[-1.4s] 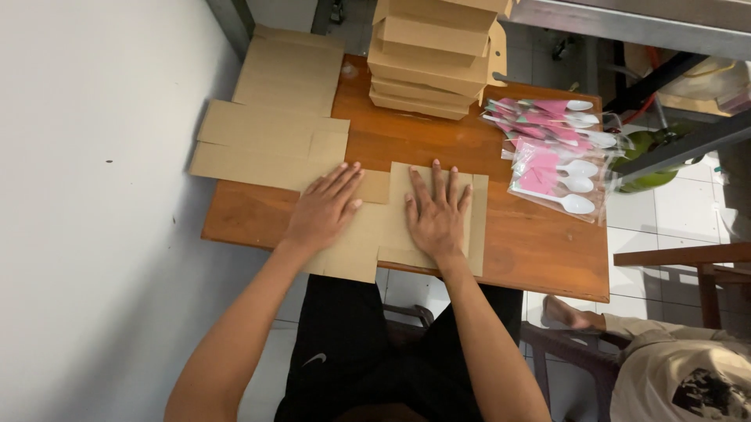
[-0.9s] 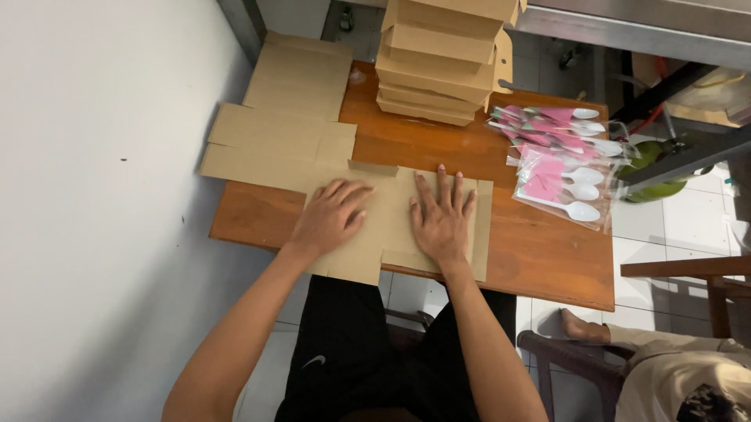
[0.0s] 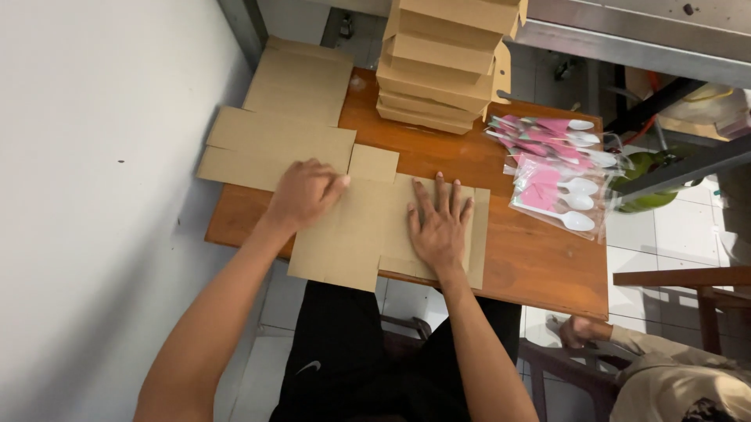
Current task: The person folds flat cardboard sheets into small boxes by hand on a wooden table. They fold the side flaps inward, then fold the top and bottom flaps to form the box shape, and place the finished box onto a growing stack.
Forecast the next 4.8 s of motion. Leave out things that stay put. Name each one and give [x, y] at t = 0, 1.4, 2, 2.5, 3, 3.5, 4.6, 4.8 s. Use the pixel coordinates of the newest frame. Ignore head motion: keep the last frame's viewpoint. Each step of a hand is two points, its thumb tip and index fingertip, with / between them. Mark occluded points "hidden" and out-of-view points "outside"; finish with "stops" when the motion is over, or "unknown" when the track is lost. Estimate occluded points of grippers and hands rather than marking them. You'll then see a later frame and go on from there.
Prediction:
flat brown cardboard box blank: [378, 220] [393, 222] [400, 222] [402, 221] [401, 226] [386, 221] stops
left hand: [345, 179]/[341, 181] [368, 217]/[369, 195] [390, 206]/[382, 175] [370, 286]/[358, 247] [365, 336]/[383, 324] [353, 293]/[342, 267] [348, 261]/[342, 243] [349, 230]/[346, 208]

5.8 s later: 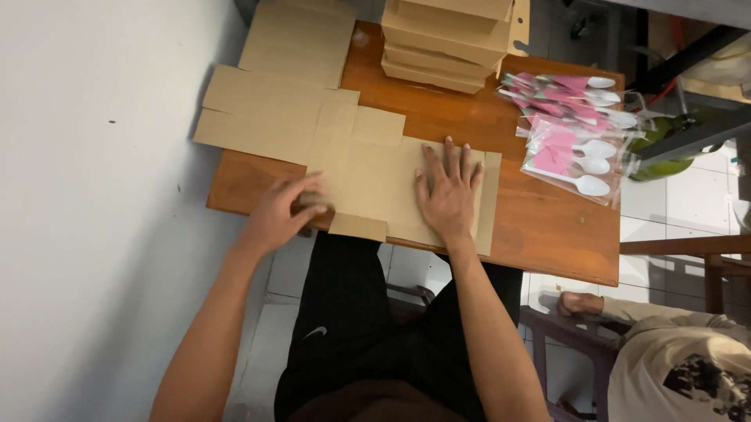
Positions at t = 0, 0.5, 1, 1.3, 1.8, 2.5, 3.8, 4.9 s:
left hand: [319, 213]/[325, 179] [311, 178]/[310, 163] [329, 201]/[335, 192] [332, 230]/[348, 215] [372, 195]/[384, 177] [385, 209]/[386, 177] [391, 225]/[387, 174] [391, 222]/[388, 174]

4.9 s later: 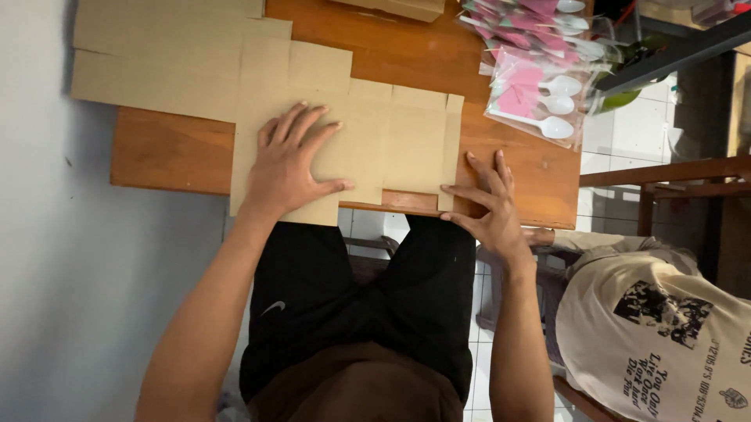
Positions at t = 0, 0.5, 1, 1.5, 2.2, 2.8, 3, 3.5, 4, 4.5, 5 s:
right hand: [439, 215]/[444, 188] [442, 186]/[451, 177] [454, 186]/[463, 164] [462, 184]/[460, 167] [408, 172]/[421, 135] [396, 182]/[405, 146] [380, 234]/[393, 195] [373, 209]/[373, 187] [450, 131]/[458, 87] [442, 141]/[441, 117] [438, 122]/[439, 98]

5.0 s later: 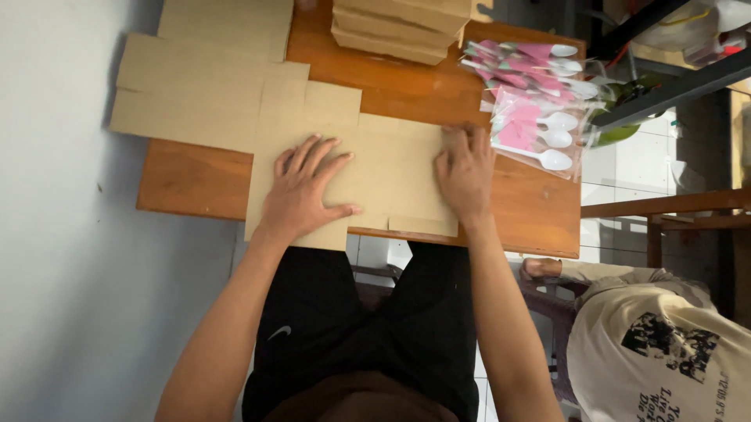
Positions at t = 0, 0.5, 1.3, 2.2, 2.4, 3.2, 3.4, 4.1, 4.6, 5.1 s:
flat brown cardboard box blank: [346, 163] [345, 164] [345, 163] [345, 167] [346, 166] [356, 175] [358, 170] [358, 177] [355, 174] [351, 170]
left hand: [355, 211]/[350, 157] [355, 210]/[350, 155] [353, 209]/[349, 157] [354, 211]/[349, 159] [354, 212]/[350, 159] [344, 115]/[357, 89] [343, 102]/[357, 92] [355, 164]/[361, 137] [292, 140]/[301, 161] [307, 110]/[315, 87]
right hand: [442, 152]/[442, 131] [399, 159]/[401, 139] [402, 161]/[403, 145] [366, 166]/[361, 142] [384, 178]/[381, 171] [377, 154]/[374, 125] stops

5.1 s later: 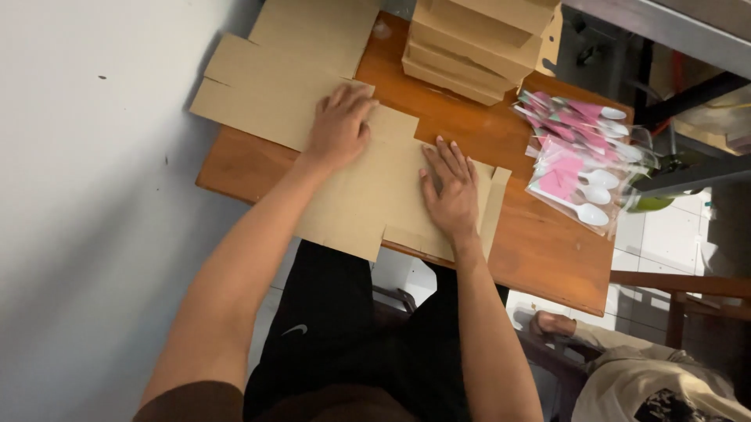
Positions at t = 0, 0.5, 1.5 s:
left hand: [365, 123]/[376, 104] [357, 106]/[366, 101] [327, 162]/[336, 134]

